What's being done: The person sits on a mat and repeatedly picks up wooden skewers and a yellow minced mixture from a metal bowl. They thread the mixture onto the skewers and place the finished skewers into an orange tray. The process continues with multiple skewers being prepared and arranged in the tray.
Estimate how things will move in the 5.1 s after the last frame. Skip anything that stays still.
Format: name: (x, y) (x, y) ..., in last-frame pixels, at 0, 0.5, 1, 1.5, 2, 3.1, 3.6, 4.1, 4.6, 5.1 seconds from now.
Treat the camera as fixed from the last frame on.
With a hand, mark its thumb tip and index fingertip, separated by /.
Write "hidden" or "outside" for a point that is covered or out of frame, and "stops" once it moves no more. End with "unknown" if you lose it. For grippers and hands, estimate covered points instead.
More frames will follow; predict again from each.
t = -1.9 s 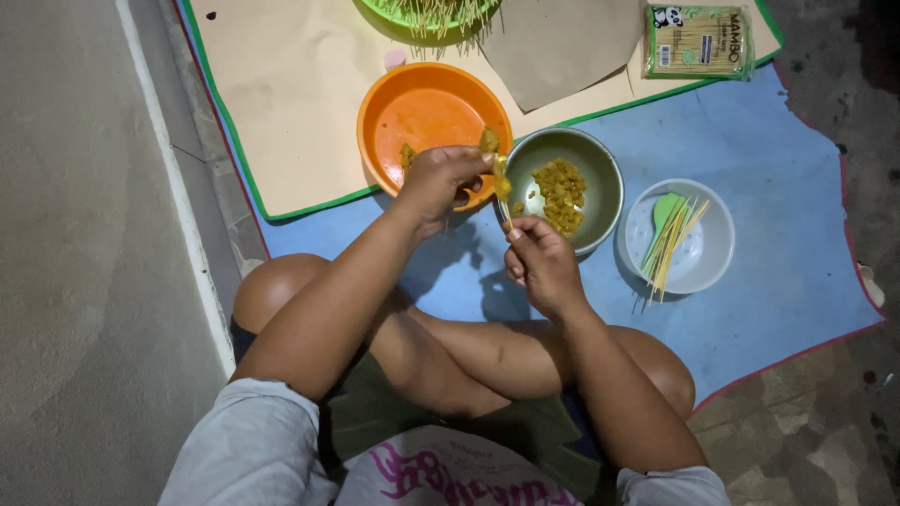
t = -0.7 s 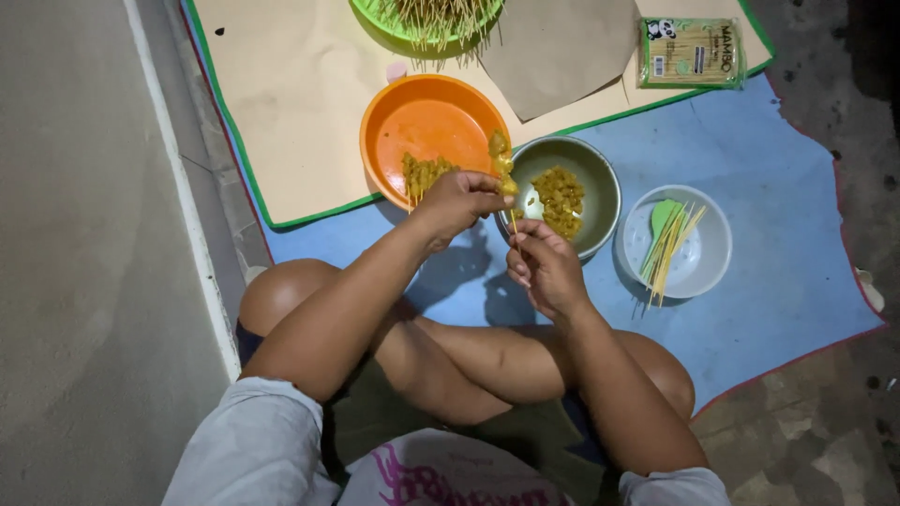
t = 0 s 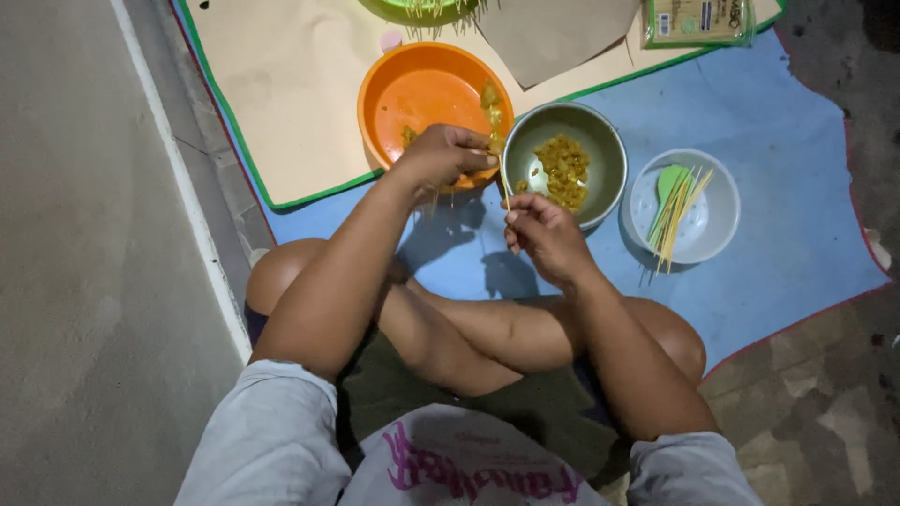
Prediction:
wooden skewer loaded with yellow meat: (498, 145) (492, 147) (477, 150) (459, 150) (468, 122) (468, 164) stops
left hand: (495, 159)/(490, 149) (459, 102)/(461, 102) (453, 93)/(452, 96) (435, 88)/(432, 86) (406, 65)/(403, 45) (411, 71)/(408, 55) (409, 72)/(407, 57) stops
right hand: (510, 216)/(505, 204) (504, 225)/(502, 219) (495, 222)/(491, 218) (476, 222)/(473, 219) (488, 195)/(483, 192) (480, 210)/(474, 208) (470, 210)/(466, 206) (450, 209)/(444, 209) (458, 204)/(454, 203) (437, 203)/(440, 212)

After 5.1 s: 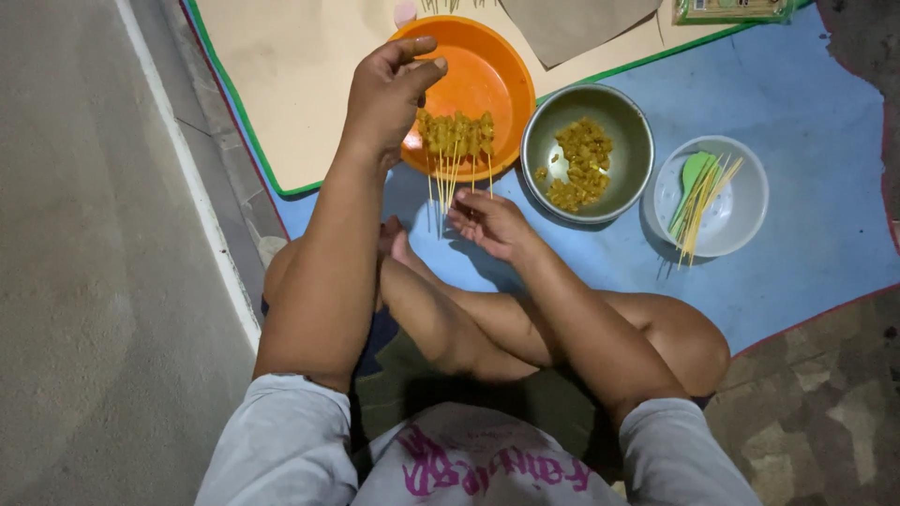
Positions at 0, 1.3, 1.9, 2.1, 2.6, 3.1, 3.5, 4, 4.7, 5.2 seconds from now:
left hand: (439, 63)/(434, 45) (438, 63)/(434, 45) (438, 62)/(435, 44) (439, 63)/(434, 43) (440, 64)/(436, 47) (475, 90)/(472, 71) (503, 110)/(495, 94) (530, 134)/(524, 117) (519, 121)/(516, 104) (530, 134)/(524, 114)
right hand: (457, 194)/(460, 203) (462, 212)/(468, 210) (475, 190)/(475, 199) (488, 186)/(487, 194) (483, 194)/(478, 200) (672, 169)/(652, 169) (742, 215)/(737, 222) (690, 225)/(712, 231) (698, 219)/(717, 223) (726, 186)/(721, 196)

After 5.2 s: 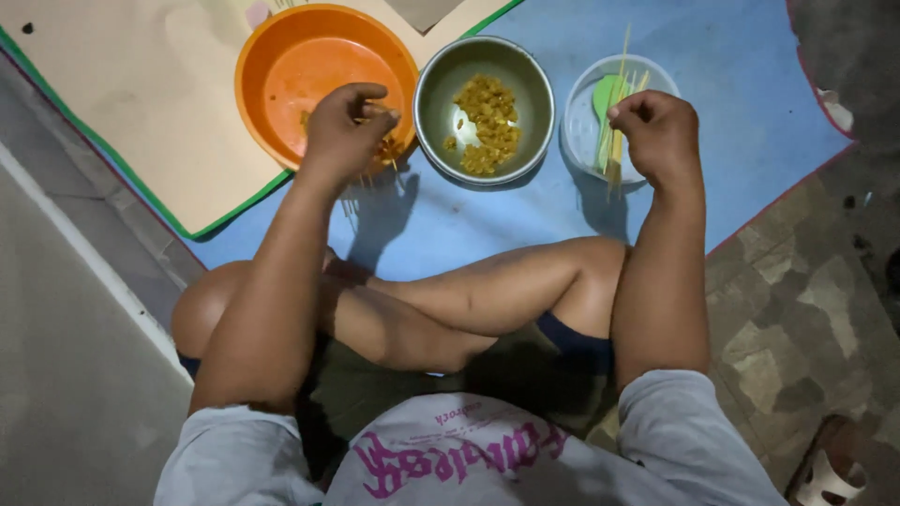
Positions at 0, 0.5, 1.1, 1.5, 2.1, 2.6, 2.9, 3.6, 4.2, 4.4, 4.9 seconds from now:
thin wooden skewer: (620, 82) (546, 90) (544, 81) (526, 102) (534, 101) (555, 96) (543, 84) (506, 77) (450, 106) (467, 90) (445, 108)
piece of yellow marinated meat: hidden hidden hidden hidden hidden hidden (465, 93) (425, 103) (380, 79) (370, 74) (369, 76)
left hand: (393, 111)/(385, 91) (462, 129)/(458, 108) (480, 125)/(472, 108) (485, 120)/(480, 116) (486, 129)/(482, 117) (474, 97)/(473, 111) (469, 106)/(473, 103) (426, 104)/(427, 102) (375, 74)/(382, 85) (368, 73)/(376, 79) (367, 75)/(379, 79)
right hand: (613, 109)/(613, 120) (568, 126)/(563, 131) (583, 120)/(575, 113) (562, 122)/(578, 124) (542, 113)/(580, 136) (548, 121)/(582, 140) (554, 126)/(562, 135) (536, 121)/(533, 114) (495, 132)/(488, 125) (508, 123)/(514, 119) (498, 134)/(499, 133)

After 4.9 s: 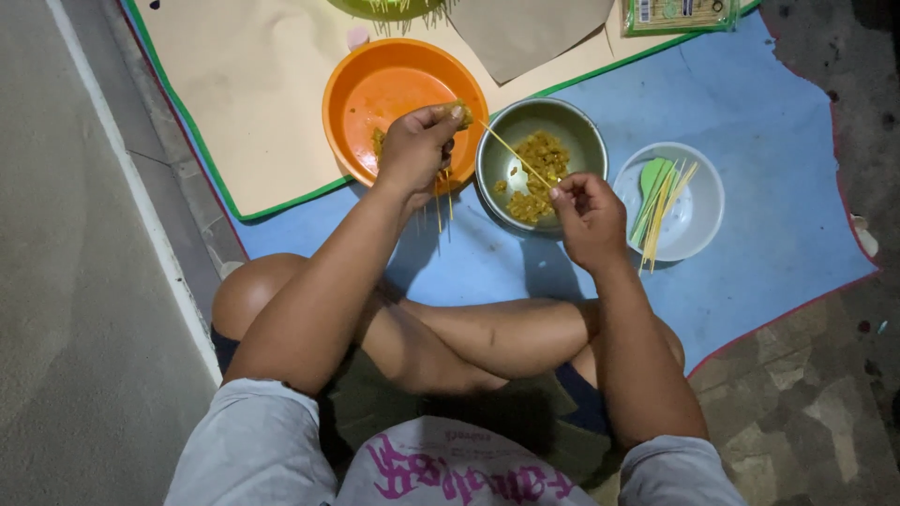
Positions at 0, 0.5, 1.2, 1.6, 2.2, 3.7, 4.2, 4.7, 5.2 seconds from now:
thin wooden skewer: (515, 155) (508, 156) (510, 157) (507, 158) (503, 163) stops
piece of yellow marinated meat: (460, 114) (461, 114) (466, 113) (464, 115) (463, 116) (468, 122) (471, 124) stops
left hand: (459, 112)/(467, 118) (461, 111)/(469, 119) (465, 107)/(469, 120) (464, 114)/(469, 128) (464, 112)/(468, 121) (470, 123)/(470, 132) (477, 125)/(477, 129) (464, 117)/(472, 126) (473, 119)/(477, 123)
right hand: (558, 188)/(559, 188) (551, 189)/(554, 191) (549, 191)/(550, 194) (547, 191)/(550, 194) (532, 208)/(540, 198) (528, 205)/(529, 206) (527, 207)/(528, 205) (529, 203)/(532, 203) (521, 208)/(524, 209)

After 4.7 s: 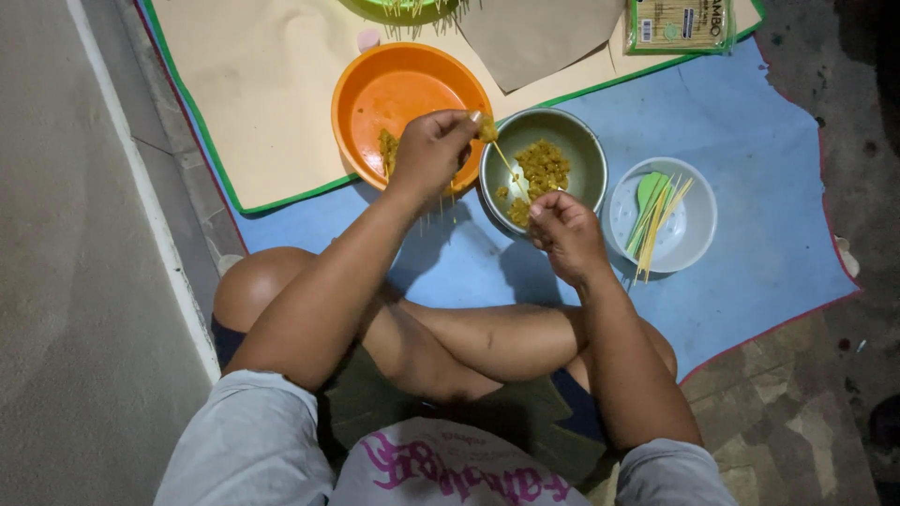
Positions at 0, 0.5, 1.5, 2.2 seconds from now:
piece of yellow marinated meat: (487, 129) (485, 134) (485, 134) (502, 153)
left hand: (474, 121)/(482, 130) (483, 124)/(486, 128) (480, 130)/(489, 142) (506, 150)/(504, 152)

